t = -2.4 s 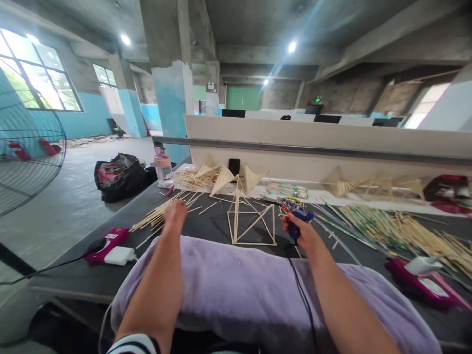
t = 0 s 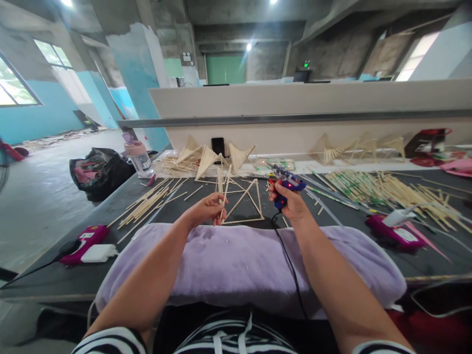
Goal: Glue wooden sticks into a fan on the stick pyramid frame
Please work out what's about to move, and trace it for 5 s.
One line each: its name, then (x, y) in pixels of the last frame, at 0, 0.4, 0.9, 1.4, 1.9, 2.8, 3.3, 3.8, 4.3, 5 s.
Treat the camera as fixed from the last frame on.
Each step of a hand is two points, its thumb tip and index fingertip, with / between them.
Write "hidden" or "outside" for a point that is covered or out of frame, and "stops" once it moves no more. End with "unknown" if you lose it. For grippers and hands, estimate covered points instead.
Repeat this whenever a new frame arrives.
blue hot glue gun: (288, 182) (284, 181) (289, 180) (282, 184) (279, 186) (280, 184) (275, 185) (268, 187) (273, 189) (273, 189)
thin wooden stick: (226, 191) (256, 210) (247, 200) (240, 195) (241, 198) (251, 211) (250, 210) (250, 220) (243, 232) (233, 213)
left hand: (226, 205)/(226, 203) (238, 222)/(240, 224) (226, 206)/(226, 201) (216, 193)/(217, 190) (217, 193)/(218, 193) (237, 217)/(240, 216) (246, 229)/(243, 229) (249, 237)/(249, 236) (246, 242)/(242, 240) (230, 214)/(237, 210)
right hand: (275, 186)/(276, 185) (272, 191)/(271, 186) (276, 193)/(276, 188) (269, 197)/(269, 192) (266, 199)/(267, 194) (270, 198)/(267, 194) (264, 199)/(260, 194) (258, 204)/(255, 198) (258, 202)/(260, 198) (258, 203)/(257, 202)

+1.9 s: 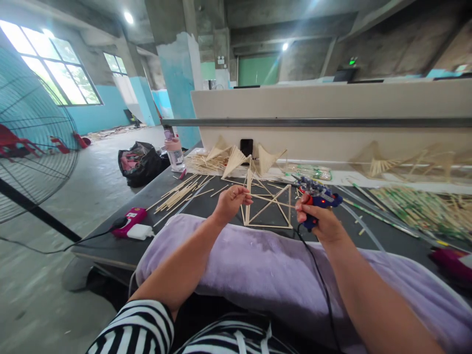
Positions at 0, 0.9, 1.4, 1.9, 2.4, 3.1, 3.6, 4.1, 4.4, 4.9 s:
blue hot glue gun: (319, 195) (321, 193) (314, 193) (306, 194) (311, 197) (310, 197) (312, 195) (330, 189) stops
thin wooden stick: (273, 202) (283, 217) (282, 215) (282, 226) (272, 236) (263, 215) (271, 208) (284, 216) stops
left hand: (248, 193)/(248, 193) (267, 220)/(269, 219) (276, 234)/(272, 234) (278, 242)/(279, 242) (277, 247)/(271, 245) (263, 215)/(269, 213) (271, 218)/(269, 230) (273, 227)/(272, 235) (268, 231)/(271, 234) (265, 231)/(270, 234)
right hand: (302, 206)/(303, 201) (307, 206)/(302, 201) (299, 206)/(295, 200) (292, 210)/(289, 203) (291, 209)/(293, 205) (291, 209)/(290, 208) (294, 207)/(293, 203) (310, 198)/(312, 195) stops

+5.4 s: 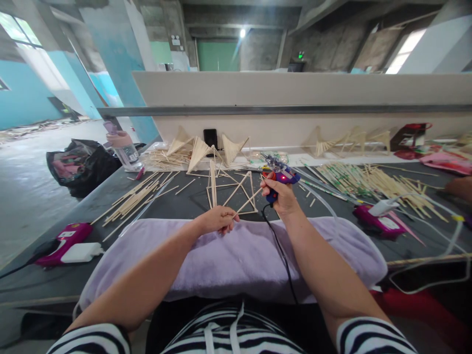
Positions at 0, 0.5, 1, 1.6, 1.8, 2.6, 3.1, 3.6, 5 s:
blue hot glue gun: (281, 173) (281, 174) (282, 173) (286, 174) (286, 175) (287, 175) (294, 173) (291, 172) (293, 168)
left hand: (235, 220)/(239, 223) (232, 223)/(237, 226) (232, 224)/(239, 227) (233, 225)/(237, 227) (235, 224)/(237, 225) (238, 222)/(236, 224) (234, 216)/(238, 218) (232, 220)/(240, 218) (232, 275)/(234, 280)
right hand: (267, 180)/(268, 179) (266, 182)/(267, 180) (267, 183)/(268, 181) (270, 187)/(270, 183) (270, 189)/(270, 184) (271, 189)/(272, 184) (278, 185)/(279, 181) (276, 185)/(277, 181) (281, 183)/(283, 179)

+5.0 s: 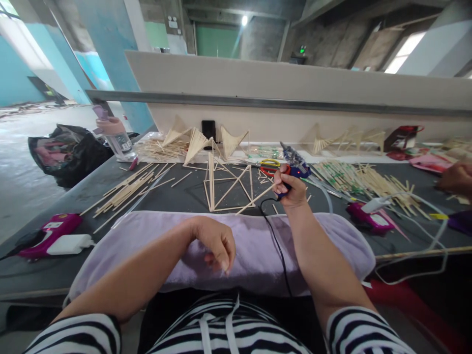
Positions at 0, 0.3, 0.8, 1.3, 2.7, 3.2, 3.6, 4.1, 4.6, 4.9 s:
blue hot glue gun: (295, 163) (293, 164) (290, 166) (293, 163) (284, 166) (286, 166) (283, 165) (279, 169) (280, 169) (269, 173)
thin wooden stick: (255, 200) (255, 199) (252, 203) (255, 200) (251, 203) (252, 199) (250, 200) (250, 202) (252, 202) (254, 211)
left hand: (231, 269)/(231, 273) (223, 226)/(221, 229) (217, 230)/(218, 231) (238, 253)/(241, 256) (241, 207)/(243, 213) (238, 220)/(231, 223) (238, 223)/(234, 225) (239, 226)/(242, 226) (243, 216)/(245, 219) (251, 222)/(253, 219)
right hand: (282, 177)/(284, 173) (280, 178)/(281, 174) (276, 179)/(277, 174) (281, 177)/(281, 173) (274, 179)/(273, 175) (275, 177)/(273, 172) (273, 177)/(270, 171) (267, 182)/(263, 174) (267, 180)/(262, 173) (257, 185)/(253, 178)

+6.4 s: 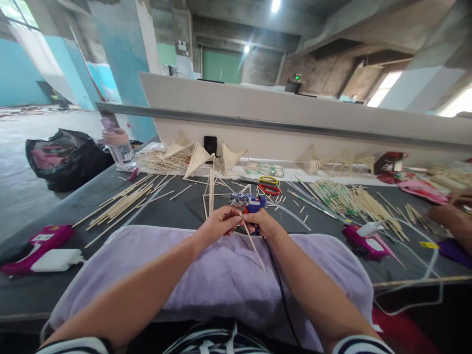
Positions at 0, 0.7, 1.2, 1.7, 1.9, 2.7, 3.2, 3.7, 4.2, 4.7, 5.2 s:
blue hot glue gun: (249, 202) (253, 197) (253, 198) (254, 198) (256, 198) (250, 209) (244, 217) (243, 221) (243, 221) stops
thin wooden stick: (252, 243) (249, 233) (222, 215) (211, 210) (210, 210) (206, 199) (204, 195) (200, 198) stops
left hand: (242, 218)/(240, 217) (235, 207)/(233, 211) (208, 188)/(207, 191) (202, 183)/(200, 185) (201, 183)/(200, 185) (198, 179)/(197, 181) (200, 185)/(198, 182) (198, 183)/(195, 181) stops
right hand: (242, 217)/(242, 220) (246, 211)/(240, 205) (245, 212)/(241, 206) (244, 212)/(242, 208) (246, 210)/(243, 207) (238, 213)/(239, 216) (239, 225)/(235, 212) stops

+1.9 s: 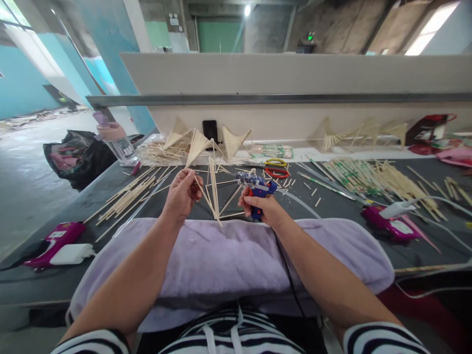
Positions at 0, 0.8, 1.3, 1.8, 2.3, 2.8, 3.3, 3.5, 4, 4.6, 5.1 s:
blue hot glue gun: (257, 184) (252, 196) (246, 206) (244, 210) (245, 209) (244, 209) (243, 206) (247, 204) (249, 198) (252, 195) (246, 198)
thin wooden stick: (207, 201) (203, 189) (200, 185) (195, 189) (191, 188) (194, 188) (193, 188) (195, 186) (207, 184) (221, 185) (212, 178)
left hand: (195, 172)/(195, 175) (192, 169)/(192, 171) (194, 175)/(193, 172) (191, 173)/(189, 170) (189, 172)/(186, 171) (193, 174)/(189, 171) (190, 173)/(187, 170) (191, 173)/(187, 167) (208, 178)/(208, 175) (226, 181)/(225, 177) (217, 181)/(215, 173)
right hand: (246, 199)/(244, 195) (239, 201)/(240, 205) (241, 214)/(235, 201) (241, 214)/(235, 205) (242, 214)/(235, 205) (243, 212)/(236, 204) (241, 211)/(235, 203) (243, 209)/(239, 201) (242, 204)/(242, 201) (242, 198)/(244, 199) unknown

